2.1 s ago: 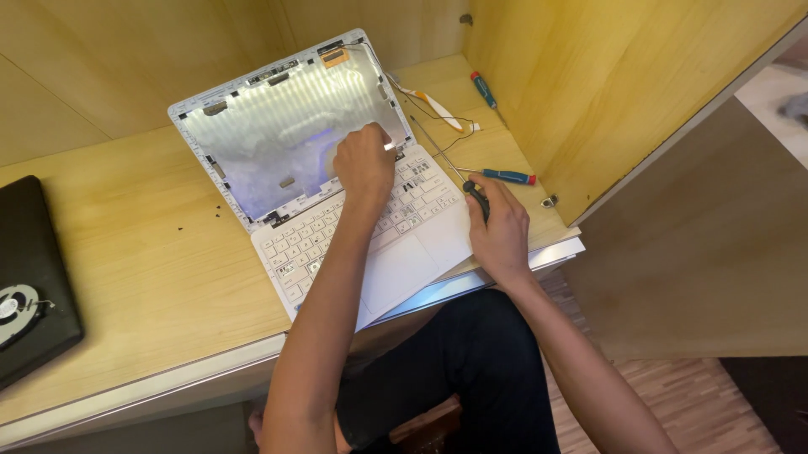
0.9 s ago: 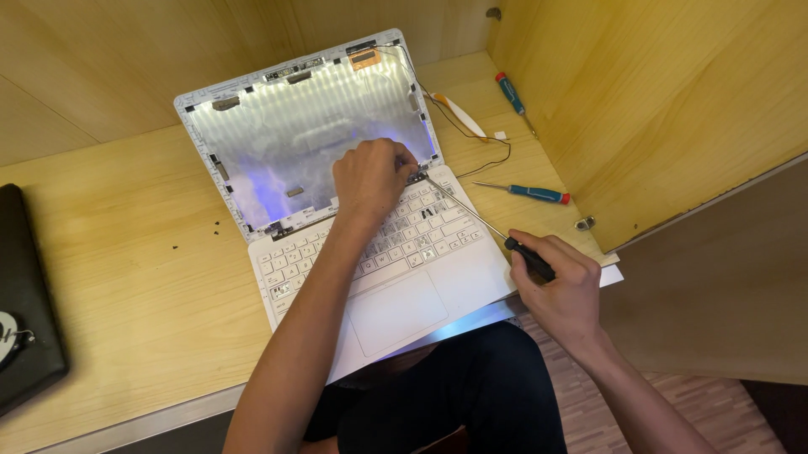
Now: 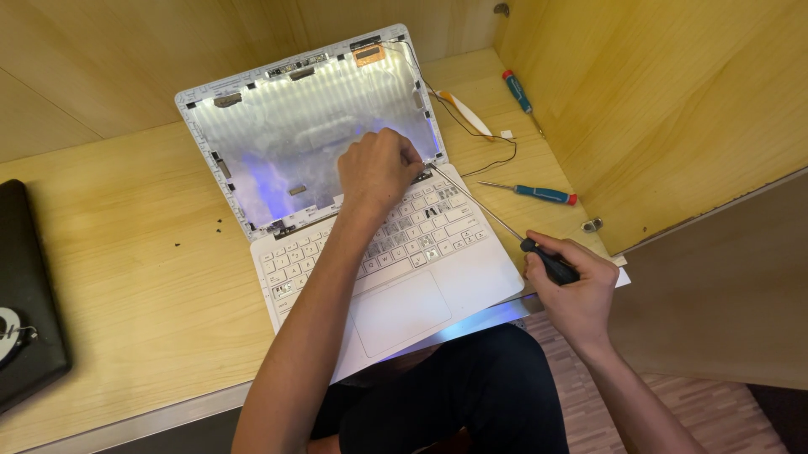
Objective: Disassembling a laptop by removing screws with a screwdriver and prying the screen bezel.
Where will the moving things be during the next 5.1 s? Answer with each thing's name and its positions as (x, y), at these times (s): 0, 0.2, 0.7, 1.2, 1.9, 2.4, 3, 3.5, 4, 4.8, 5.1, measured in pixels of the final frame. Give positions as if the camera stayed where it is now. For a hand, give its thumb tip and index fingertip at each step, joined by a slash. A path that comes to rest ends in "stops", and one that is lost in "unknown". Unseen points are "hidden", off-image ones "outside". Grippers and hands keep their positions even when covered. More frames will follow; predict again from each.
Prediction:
black-handled screwdriver: (524, 242) (521, 240) (518, 239) (516, 239) (480, 182) (462, 163) (481, 176) (489, 176) (482, 197) (466, 149) (469, 159)
left hand: (411, 168)/(414, 164) (409, 169)/(413, 164) (409, 166)/(413, 161) (409, 167)/(414, 160) (413, 164)/(416, 165) (409, 162)/(416, 165) (452, 187)/(452, 173) (429, 175)/(448, 143) (454, 194)/(440, 181) (448, 168)/(438, 168) (443, 170)/(449, 162)
right hand: (528, 259)/(524, 236) (524, 255)/(520, 234) (522, 250)/(516, 230) (522, 248)/(516, 230) (500, 185)/(497, 191) (489, 161)/(514, 183) (504, 169)/(531, 197) (518, 186)/(519, 166) (486, 186)/(554, 227) (458, 165)/(515, 159) (470, 157)/(524, 150)

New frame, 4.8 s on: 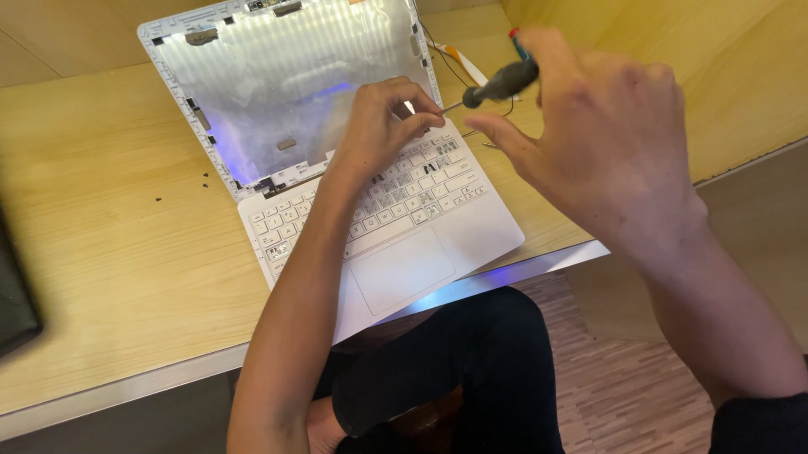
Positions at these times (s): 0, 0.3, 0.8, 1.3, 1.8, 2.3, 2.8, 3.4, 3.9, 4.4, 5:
black-handled screwdriver: (473, 97) (477, 108) (486, 124) (499, 119) (473, 134) (464, 112) (445, 71) (451, 34) (432, 24) outside (455, 27)
left hand: (450, 121)/(439, 121) (444, 122)/(451, 113) (460, 127)/(466, 122) (387, 137)/(411, 99) (404, 147)/(428, 115) (414, 145)/(424, 86) (411, 115)/(426, 75) (438, 95)/(438, 84) (416, 94)/(435, 92) (323, 82)/(329, 64) (194, 200)/(188, 194)
right hand: (471, 112)/(530, 105) (482, 102)/(541, 95) (501, 124)/(500, 128) (518, 125)/(508, 115) (522, 131)/(512, 138) (520, 94)/(514, 118) (444, 56)/(502, 46) (480, 2)/(449, 5) (430, 65)/(413, 48) (413, 19)/(411, 28) (420, 37)/(416, 52)

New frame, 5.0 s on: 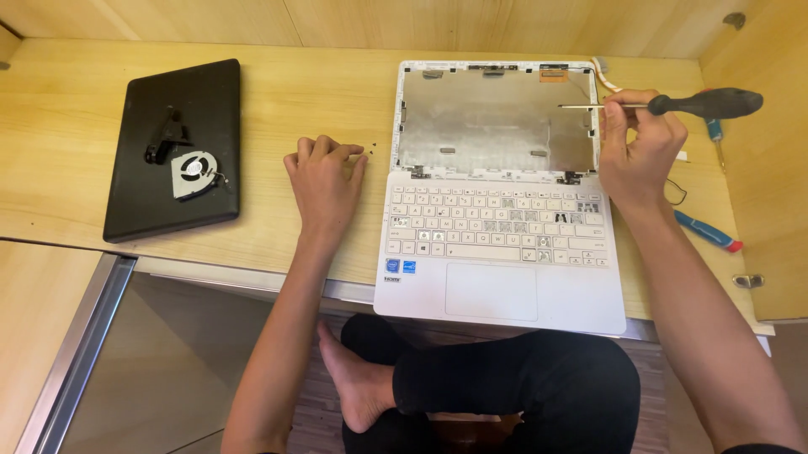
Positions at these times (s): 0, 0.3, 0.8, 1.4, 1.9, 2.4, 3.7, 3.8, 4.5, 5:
black-handled screwdriver: (659, 105) (650, 110) (644, 114) (647, 113) (641, 114) (615, 120) (607, 127) (607, 127) (607, 130) (634, 109)
left hand: (364, 157)/(361, 151) (356, 140)/(361, 142) (362, 136)/(364, 142) (359, 134)/(363, 141) (366, 149)/(370, 142) (365, 148)/(364, 142) (407, 180)/(415, 173) (406, 181)/(415, 172) (408, 167)/(416, 161) (418, 156)/(416, 155)
right hand: (617, 102)/(606, 113) (611, 106)/(605, 111) (608, 109)/(604, 112) (612, 107)/(606, 109) (603, 104)/(599, 110) (581, 115)/(582, 121) (574, 120)/(573, 125) (574, 120)/(573, 125) (576, 119)/(574, 124) (595, 108)/(585, 119)

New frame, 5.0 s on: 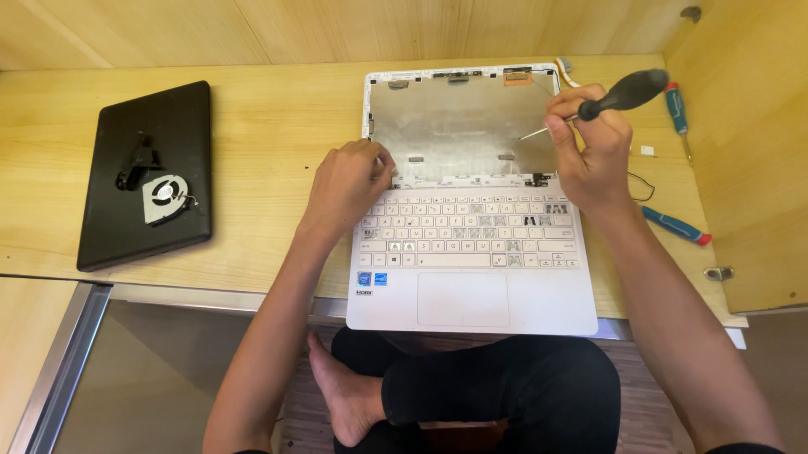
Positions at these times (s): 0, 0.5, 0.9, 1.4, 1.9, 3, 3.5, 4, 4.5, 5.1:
black-handled screwdriver: (590, 110) (378, 139) (357, 146) (359, 156) (372, 151) (369, 154) (367, 155) (368, 154) (368, 161) (377, 166)
left hand: (387, 167)/(385, 166) (377, 142)/(381, 139) (373, 143)/(385, 142) (376, 160)/(376, 164) (347, 169)/(358, 163) (350, 176)/(357, 165) (352, 184)/(359, 175) (363, 190)/(375, 187) stops
right hand: (550, 110)/(544, 121) (398, 151)/(394, 146) (376, 146)/(368, 139) (381, 162)/(379, 155) (396, 175)/(399, 174) (397, 182)/(399, 180) (392, 182)/(390, 178) (393, 185)/(391, 179) (394, 186)/(389, 182) (405, 186)/(406, 188)

